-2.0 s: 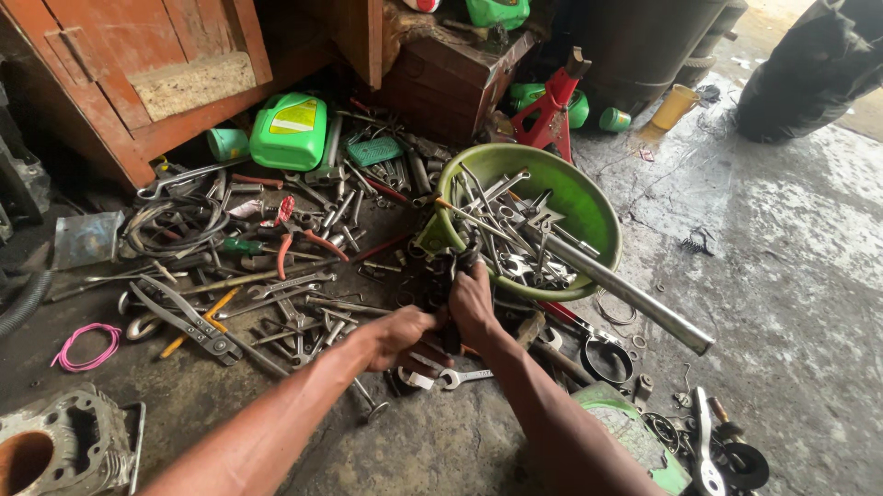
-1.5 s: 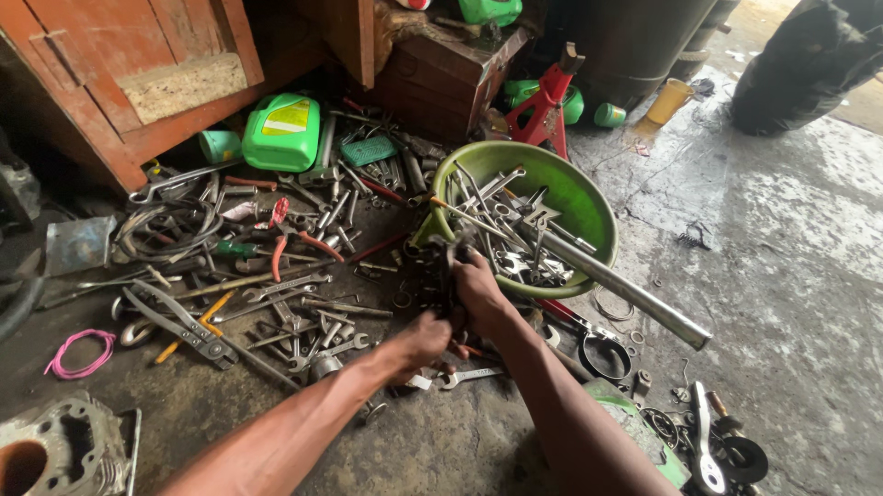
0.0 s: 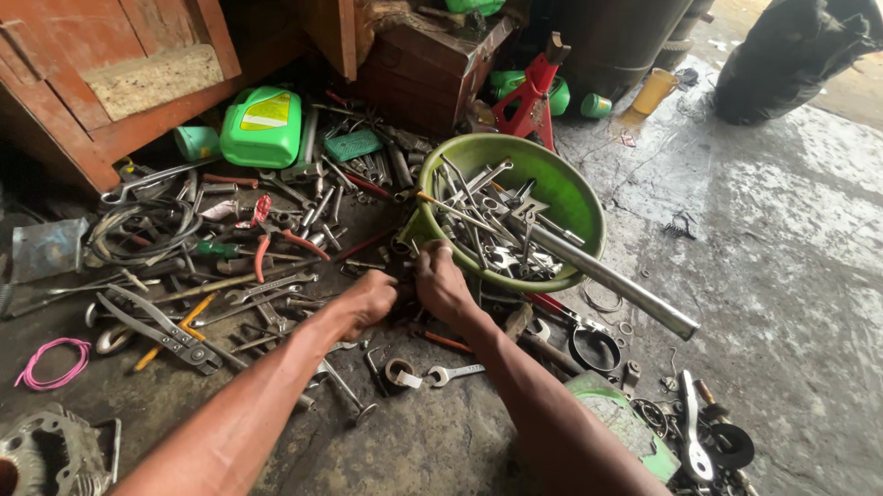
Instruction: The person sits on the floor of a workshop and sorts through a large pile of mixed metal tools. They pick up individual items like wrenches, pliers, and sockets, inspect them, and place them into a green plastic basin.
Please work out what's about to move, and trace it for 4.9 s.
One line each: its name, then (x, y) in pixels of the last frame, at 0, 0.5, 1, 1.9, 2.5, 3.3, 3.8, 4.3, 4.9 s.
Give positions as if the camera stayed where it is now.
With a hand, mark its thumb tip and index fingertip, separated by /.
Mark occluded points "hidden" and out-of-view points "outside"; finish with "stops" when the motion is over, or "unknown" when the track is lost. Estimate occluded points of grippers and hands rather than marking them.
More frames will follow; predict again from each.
dark striped rag: (408, 282) (404, 289) (421, 289) (421, 305) (481, 319) (436, 305) (457, 289) (434, 293) (476, 270)
orange-handled cutting pliers: (441, 339) (441, 339) (441, 339) (441, 339) (441, 339) (438, 274) (443, 267) (451, 278) (460, 289)
short dark metal tool: hidden hidden (406, 288) (411, 293) (524, 192) stops
left hand: (399, 290)/(413, 301) (393, 271)/(390, 281) (407, 286)/(395, 308) (414, 301)/(416, 309) (464, 237)/(459, 257) (400, 290)/(389, 316) (429, 307)/(415, 313) (415, 307)/(407, 311) (433, 292)/(426, 313)
right hand: (425, 253)/(428, 254) (399, 303)/(409, 272) (421, 277)/(432, 275) (425, 281)/(437, 299) (476, 318)/(483, 308) (428, 294)/(435, 286) (445, 255)/(446, 270) (436, 264)/(426, 272) (484, 255)/(480, 263)

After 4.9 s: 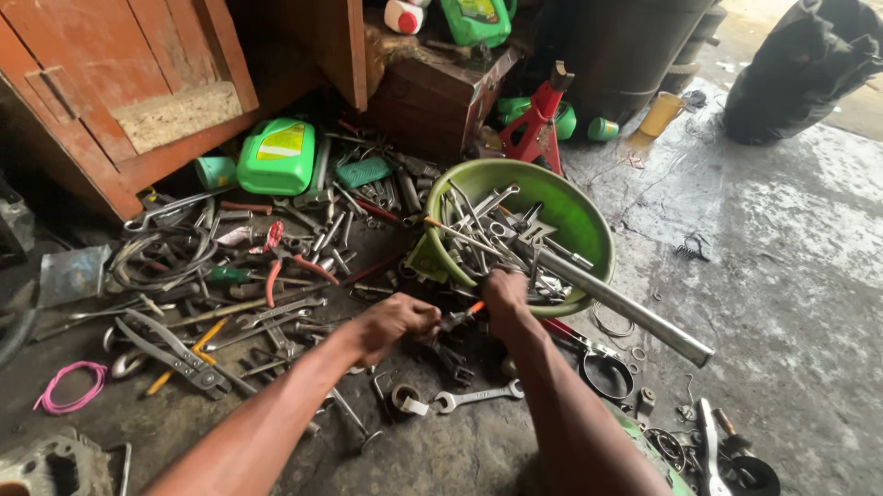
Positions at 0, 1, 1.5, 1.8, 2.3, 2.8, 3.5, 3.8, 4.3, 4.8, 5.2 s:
dark striped rag: (488, 292) (449, 306) (421, 287) (442, 307) (429, 297) (492, 311) (432, 331) (479, 290) (426, 287) (427, 297) (437, 294)
orange-handled cutting pliers: (466, 314) (430, 295) (427, 323) (429, 285) (405, 270) (374, 259) (388, 273) (395, 279) (432, 331) (430, 334) (439, 346)
left hand: (444, 315)/(438, 336) (421, 306)/(397, 333) (424, 289)/(413, 297) (406, 285)/(408, 319) (383, 277)/(392, 295) (349, 266)/(357, 287) (371, 263)/(380, 282) (378, 265)/(382, 293) (406, 287)/(432, 321) (413, 286)/(439, 322) (419, 293)/(447, 328)
right hand: (495, 277)/(492, 285) (457, 265)/(442, 293) (425, 281)/(443, 294) (434, 260)/(451, 303) (420, 288)/(437, 296) (496, 285)/(492, 305) (429, 323)/(436, 322) (469, 267)/(478, 279) (432, 277)/(431, 273) (437, 285)/(436, 279) (443, 283)/(445, 280)

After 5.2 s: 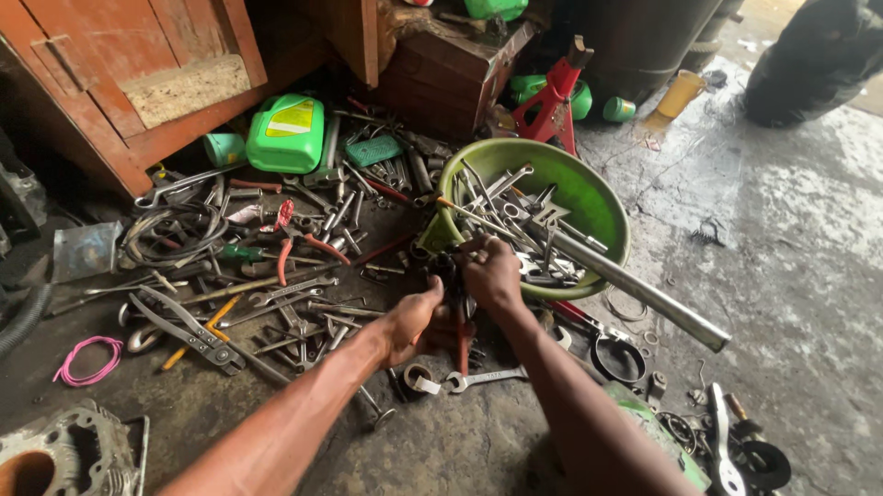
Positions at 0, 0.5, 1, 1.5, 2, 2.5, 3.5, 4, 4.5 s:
dark striped rag: (453, 276) (492, 275) (451, 288) (509, 282) (425, 293) (468, 281) (477, 304) (376, 316) (408, 328)
orange-handled cutting pliers: (454, 328) (439, 318) (443, 309) (447, 299) (451, 295) (454, 290) (519, 206) stops
left hand: (435, 274)/(462, 311) (439, 312)/(426, 326) (424, 310)/(417, 324) (420, 316)/(414, 322) (400, 300)/(400, 307) (437, 309)/(434, 314) (457, 295)/(445, 302) (380, 309)/(377, 310) (399, 319)/(406, 316)
right hand: (459, 265)/(461, 261) (483, 256)/(481, 241) (468, 275)/(457, 264) (534, 252)/(531, 239) (421, 292)/(423, 277) (480, 258)/(478, 273) (478, 305)/(476, 303) (463, 343)/(474, 332) (451, 317)/(440, 320)

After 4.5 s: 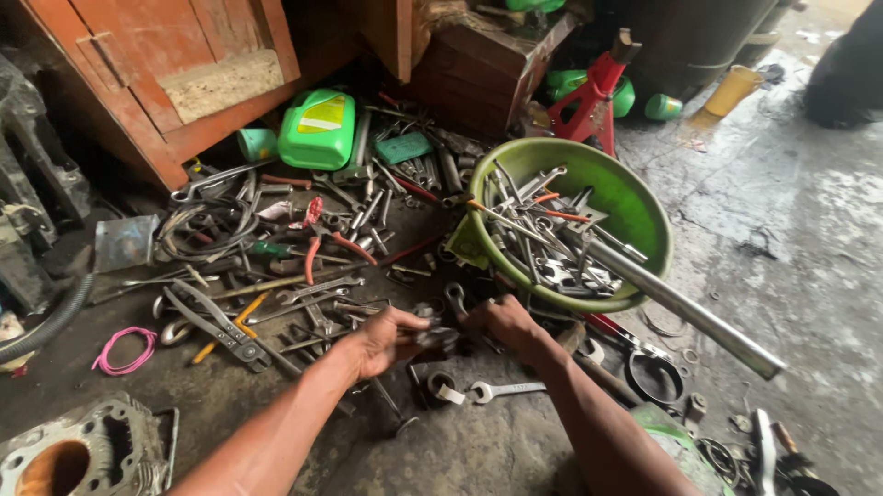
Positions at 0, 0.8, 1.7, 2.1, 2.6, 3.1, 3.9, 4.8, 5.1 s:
dark striped rag: (428, 333) (433, 326) (456, 315) (444, 327) (444, 320) (441, 323) (450, 311) (487, 301) (487, 307)
stubby flat-handled ring wrench: (455, 299) (419, 277) (450, 290) (443, 284) (444, 291) (436, 284) (446, 284) (437, 302) (443, 309)
left hand: (419, 323)/(426, 321) (395, 256)/(439, 280) (456, 302)/(466, 306) (431, 287)/(459, 304) (434, 277)/(460, 289) (421, 270)/(454, 288) (446, 279)/(471, 292) (450, 279)/(456, 298) (438, 297)/(448, 314)
right hand: (473, 323)/(462, 325) (456, 301)/(447, 293) (458, 290)/(461, 288) (439, 304)/(441, 287) (451, 273)/(461, 286) (446, 292)/(446, 286) (449, 281)/(459, 275) (527, 271)/(524, 254) (512, 269)/(511, 258)

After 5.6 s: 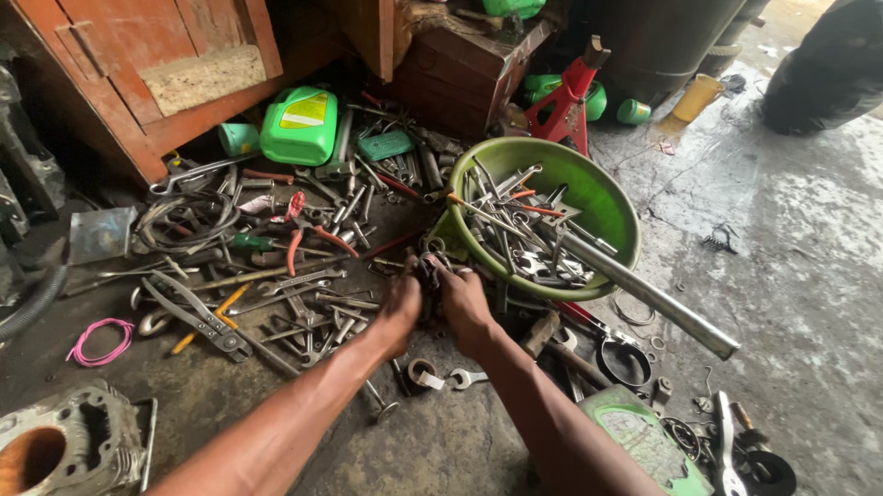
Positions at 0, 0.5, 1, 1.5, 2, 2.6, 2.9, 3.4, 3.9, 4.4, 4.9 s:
dark striped rag: (430, 289) (432, 301) (456, 288) (415, 279) (414, 294) (424, 274) (429, 279) (480, 341) (433, 308) (466, 282) (522, 302)
stubby flat-handled ring wrench: (432, 262) (431, 273) (431, 287) (387, 254) (399, 260) (411, 284) (417, 296) (426, 316) (419, 291) (427, 288) (434, 285)
left hand: (413, 264)/(413, 255) (404, 257)/(436, 282) (421, 248)/(431, 304) (382, 233)/(405, 260) (413, 260)/(422, 285) (418, 311)/(417, 322) (412, 337)/(411, 346) (381, 325)/(393, 323) (386, 303)/(399, 305) (416, 335)/(421, 323) (434, 294)/(416, 304)
right hand: (435, 264)/(436, 280) (444, 278)/(430, 289) (459, 291)/(475, 287) (416, 272)/(419, 262) (412, 294)/(415, 281) (429, 269)/(428, 257) (429, 269)/(444, 279) (482, 335)/(491, 342) (444, 327)/(442, 311) (456, 293)/(475, 291) (508, 300)/(528, 300)

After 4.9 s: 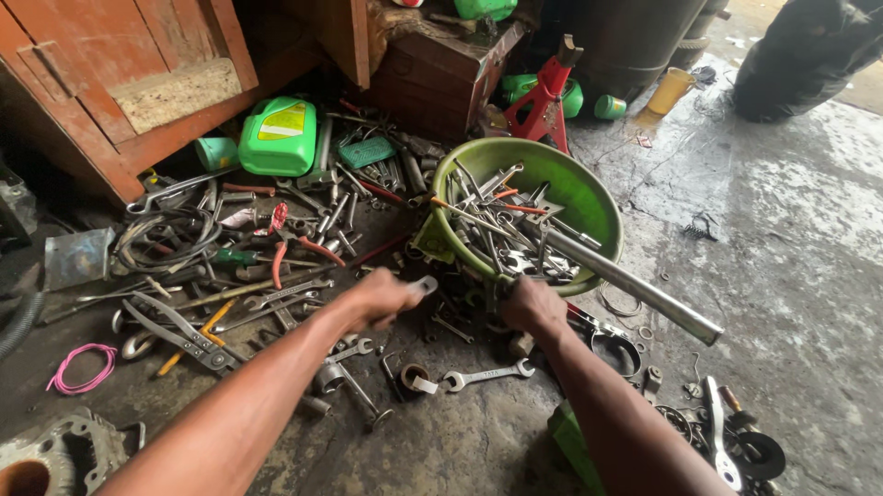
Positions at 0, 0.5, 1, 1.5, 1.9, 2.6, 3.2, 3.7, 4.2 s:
dark striped rag: (508, 300) (488, 293) (415, 292) (377, 370) (370, 361) (340, 257) (339, 266) (376, 325) (380, 285)
stubby flat-handled ring wrench: (419, 288) (507, 182) stops
dark heavy ring wrench: hidden hidden hidden hidden (423, 287) (443, 247) (438, 248) (422, 231) (362, 257)
left hand: (419, 297)/(401, 308) (438, 281)/(431, 283) (392, 260)/(384, 268) (382, 350)/(386, 359) (376, 348)/(385, 343) (357, 259)/(379, 251) (326, 256)/(360, 236) (366, 276)/(379, 285) (365, 251)/(379, 266)
right hand: (494, 300)/(514, 299) (483, 291)/(490, 291) (445, 287)/(459, 280) (453, 323)/(455, 320) (434, 298)/(429, 306) (455, 270)/(455, 286) (455, 267)/(457, 291) (437, 247)/(440, 271) (383, 317)/(399, 307)

